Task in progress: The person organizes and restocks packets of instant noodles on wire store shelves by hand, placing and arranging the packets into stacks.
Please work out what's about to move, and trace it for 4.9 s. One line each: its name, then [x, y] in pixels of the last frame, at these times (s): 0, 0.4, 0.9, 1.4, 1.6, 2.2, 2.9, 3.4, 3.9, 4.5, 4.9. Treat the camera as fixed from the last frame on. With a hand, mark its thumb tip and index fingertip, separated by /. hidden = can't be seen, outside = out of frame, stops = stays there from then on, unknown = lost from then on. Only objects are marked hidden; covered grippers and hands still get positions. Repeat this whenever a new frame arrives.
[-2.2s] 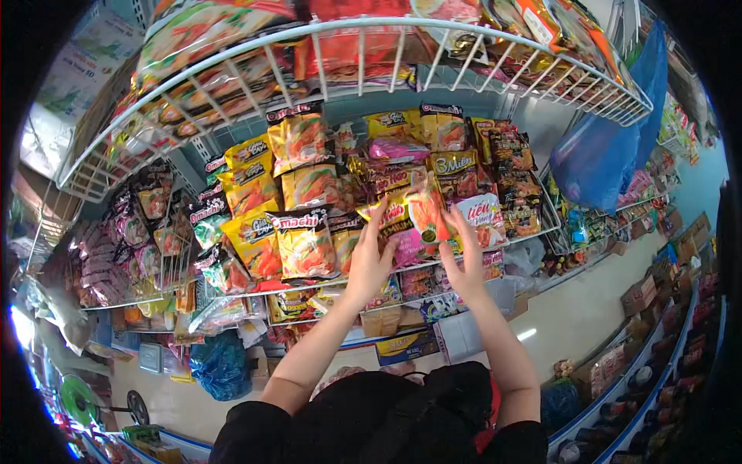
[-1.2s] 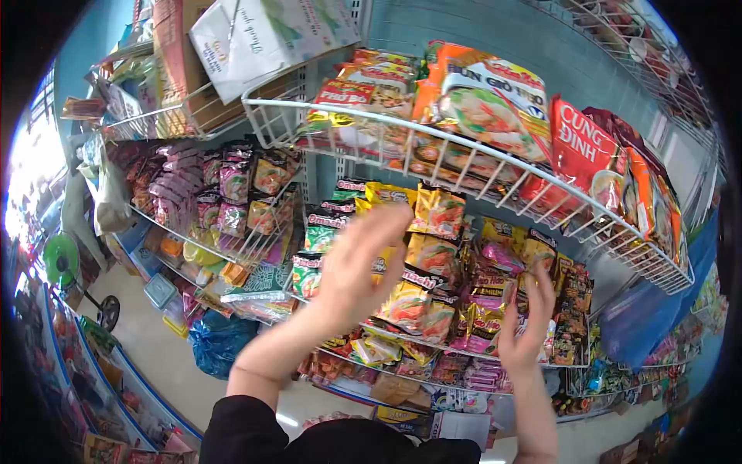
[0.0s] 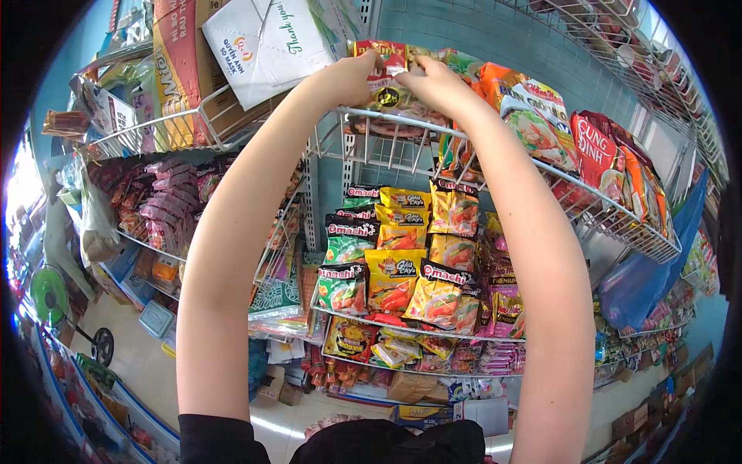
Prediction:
red Pho Bo noodle packet: [388, 79] [395, 88] [414, 115] [414, 115] hidden hidden hidden hidden hidden hidden hidden
orange Bun Gio Heo packet: [530, 116] [530, 116] [534, 120] [479, 55] [413, 92] [429, 130] [429, 130] hidden hidden hidden hidden
orange Bun Gio Heo packet: hidden hidden hidden [515, 145] [515, 145] [515, 140] [501, 66] [407, 92] stops
left hand: [378, 92]/[375, 64] [380, 114]/[385, 94] [492, 77]/[462, 90] [452, 22]/outside [374, 75]/[368, 48] [492, 83]/[457, 61] [462, 50]/[448, 31] [369, 84]/[359, 81] [371, 118]/[371, 107] [341, 137]/[343, 109] [324, 273]/[315, 238]
right hand: [393, 73]/[410, 60] [393, 104]/[408, 94] [581, 113]/[589, 122] [512, 50]/[519, 32] [442, 100]/[445, 107] [553, 113]/[549, 112] [534, 89]/[544, 63] [441, 109]/[447, 115] [495, 136]/[501, 106] [487, 176]/[501, 148] [473, 266]/[493, 238]

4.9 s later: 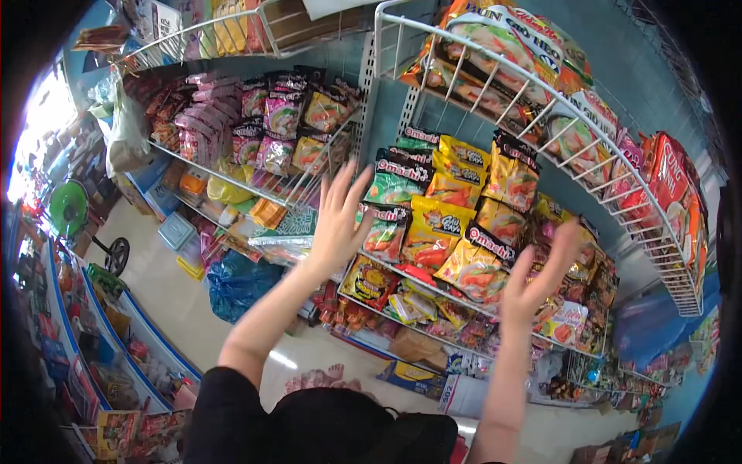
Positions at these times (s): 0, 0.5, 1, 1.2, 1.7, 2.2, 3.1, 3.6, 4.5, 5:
green Omachi noodle packet: [385, 232] [385, 232] [378, 226] [377, 228] [377, 229] [287, 130] [295, 159] [287, 155] hidden hidden
green Omachi noodle packet: [398, 183] [398, 183] [398, 183] [398, 183] [398, 183] [398, 183] [398, 183] [391, 186] [298, 147] [282, 163]
left hand: [368, 210]/[368, 168] [354, 239]/[345, 212] [351, 223]/[352, 210] [350, 223]/[351, 212] [351, 226]/[343, 223] [272, 134]/[271, 121] [279, 160]/[278, 158] [354, 172]/[356, 159] [277, 147]/[277, 139] [268, 169]/[269, 166]
right hand: [532, 246]/[563, 223] [408, 247]/[414, 230] [410, 241]/[411, 233] [409, 240]/[411, 233] [389, 254]/[402, 240] [299, 146]/[314, 129] [289, 172]/[302, 167] [386, 211]/[401, 208] [302, 172]/[324, 157] [283, 177]/[289, 176]

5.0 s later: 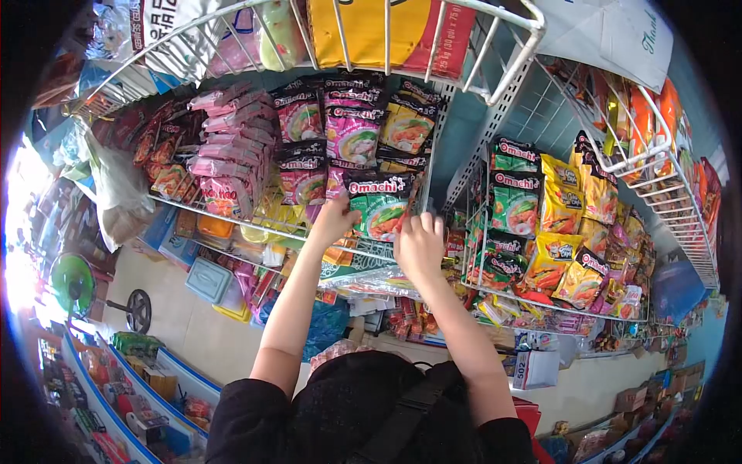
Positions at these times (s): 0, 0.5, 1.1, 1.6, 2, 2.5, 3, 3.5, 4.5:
green Omachi noodle packet: [379, 205] [394, 210] [394, 210] [394, 210] hidden hidden hidden hidden hidden
green Omachi noodle packet: [515, 203] [515, 203] [518, 199] [511, 180] [377, 205] [381, 217] [384, 215] [384, 215] hidden
dark green Omachi noodle packet: [499, 270] [499, 270] [499, 270] [499, 270] [499, 270] [499, 270] [508, 275] [506, 275] [395, 218]
left hand: [356, 213]/[353, 208] [407, 213]/[408, 190] [508, 211]/[490, 186] [498, 196]/[487, 176] [366, 210]/[361, 192] [366, 209]/[346, 171] [494, 266]/[498, 246] [492, 267]/[496, 253] [370, 184]/[362, 166]
right hand: [400, 232]/[407, 229] [484, 239]/[489, 222] [511, 229]/[534, 220] [518, 219]/[549, 201] [409, 221]/[417, 199] [468, 223]/[463, 208] [514, 285]/[527, 272] [511, 289]/[518, 282] [420, 249]/[422, 231]

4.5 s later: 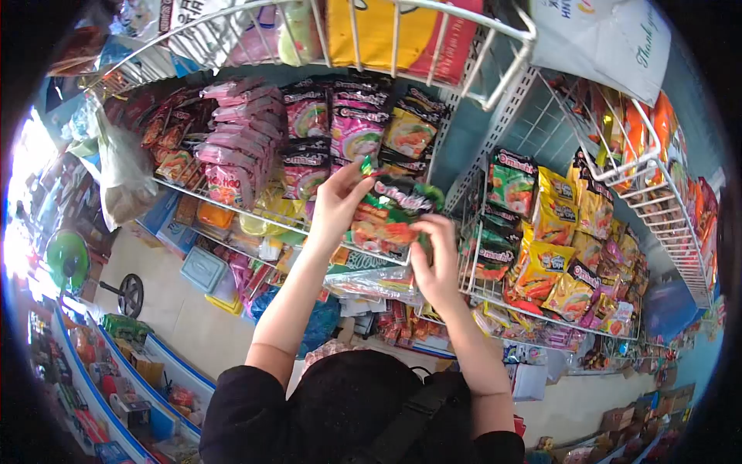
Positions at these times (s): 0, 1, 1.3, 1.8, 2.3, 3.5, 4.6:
dark green Omachi noodle packet: [392, 216] [388, 219] [374, 219] stops
dark green Omachi noodle packet: [494, 260] [494, 260] [495, 258] [496, 250] [498, 250] [397, 152] [397, 159]
left hand: [370, 181]/[364, 164] [375, 194]/[375, 171] [485, 261]/[489, 242] [485, 263]/[485, 246] [496, 282]/[502, 257] [375, 152]/[363, 130] [485, 238]/[490, 225]
right hand: [414, 245]/[417, 229] [494, 252]/[502, 236] [501, 268]/[519, 254] [498, 266]/[520, 252] [508, 272]/[525, 257] [418, 157]/[430, 155] [489, 254]/[507, 244]

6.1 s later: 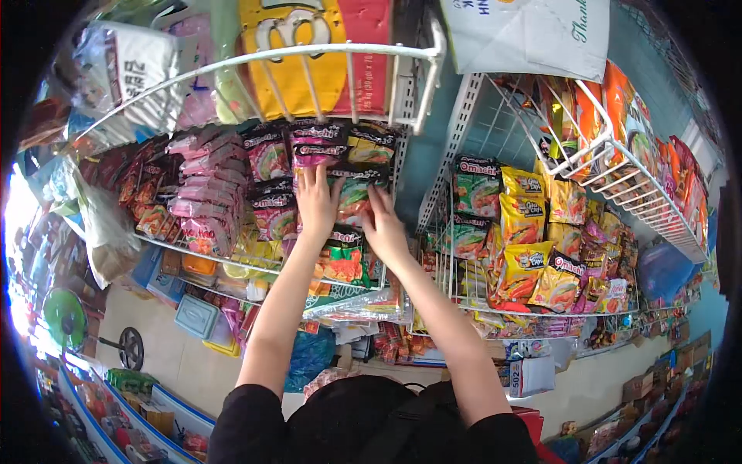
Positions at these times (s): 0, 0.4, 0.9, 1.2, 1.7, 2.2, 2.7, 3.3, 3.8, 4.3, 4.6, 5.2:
green Omachi noodle packet: [475, 188] [475, 188] [477, 184] [469, 175] [416, 163] [362, 141] stops
yellow Gau Do noodle packet: [522, 219] [522, 219] [522, 219] [522, 219] [522, 219] [522, 219] [522, 219] [487, 218] [538, 208] [535, 215] stops
left hand: [340, 177]/[325, 162] [404, 184]/[401, 155] [472, 202]/[456, 186] [467, 195]/[455, 188] [400, 186]/[382, 161] [344, 152]/[333, 141] [361, 165]/[352, 138] [488, 236]/[476, 217] [521, 219]/[515, 198] [479, 215]/[473, 204] [471, 243]/[460, 233] [472, 240]/[454, 224]
right hand: [362, 211]/[371, 185] [454, 204]/[466, 188] [476, 210]/[493, 198] [467, 207]/[479, 191] [420, 217]/[425, 195] [370, 166]/[380, 144] [458, 194]/[467, 179] [498, 214]/[509, 201] [563, 206]/[585, 194] [501, 250]/[508, 226] [480, 236]/[474, 233] [475, 237]/[468, 237]

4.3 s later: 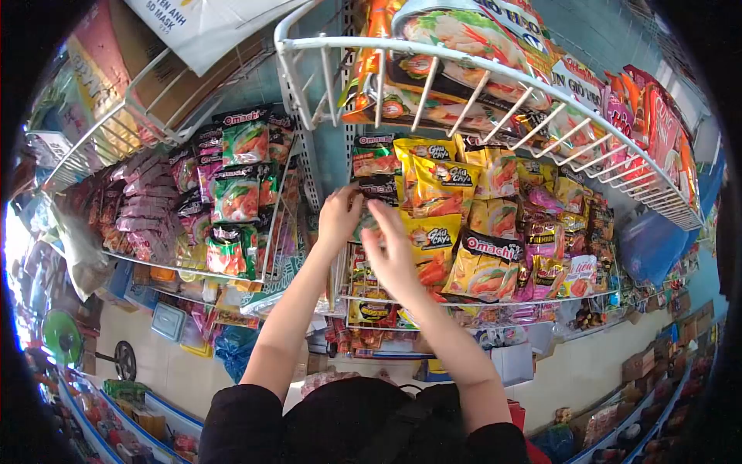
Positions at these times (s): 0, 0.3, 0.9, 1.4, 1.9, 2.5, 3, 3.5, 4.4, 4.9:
green Omachi noodle packet: [373, 215] [371, 213] [374, 215] [378, 218] [368, 214] [236, 190] [235, 180] [234, 192] stops
left hand: [360, 196]/[355, 185] [367, 227]/[360, 218] [373, 224]/[356, 210] [378, 237]/[359, 220] [374, 238]/[349, 201] [207, 195]/[204, 181] [224, 186]/[210, 173] [222, 201]/[202, 183] [365, 163]/[355, 146] [364, 163]/[363, 147]
right hand: [364, 231]/[371, 204] [368, 219]/[372, 216] [372, 221]/[370, 221] [392, 221]/[379, 219] [392, 219]/[382, 211] [249, 205]/[260, 181] [234, 198]/[251, 170] [245, 212]/[258, 188] [378, 169]/[398, 157] [378, 166]/[381, 156]

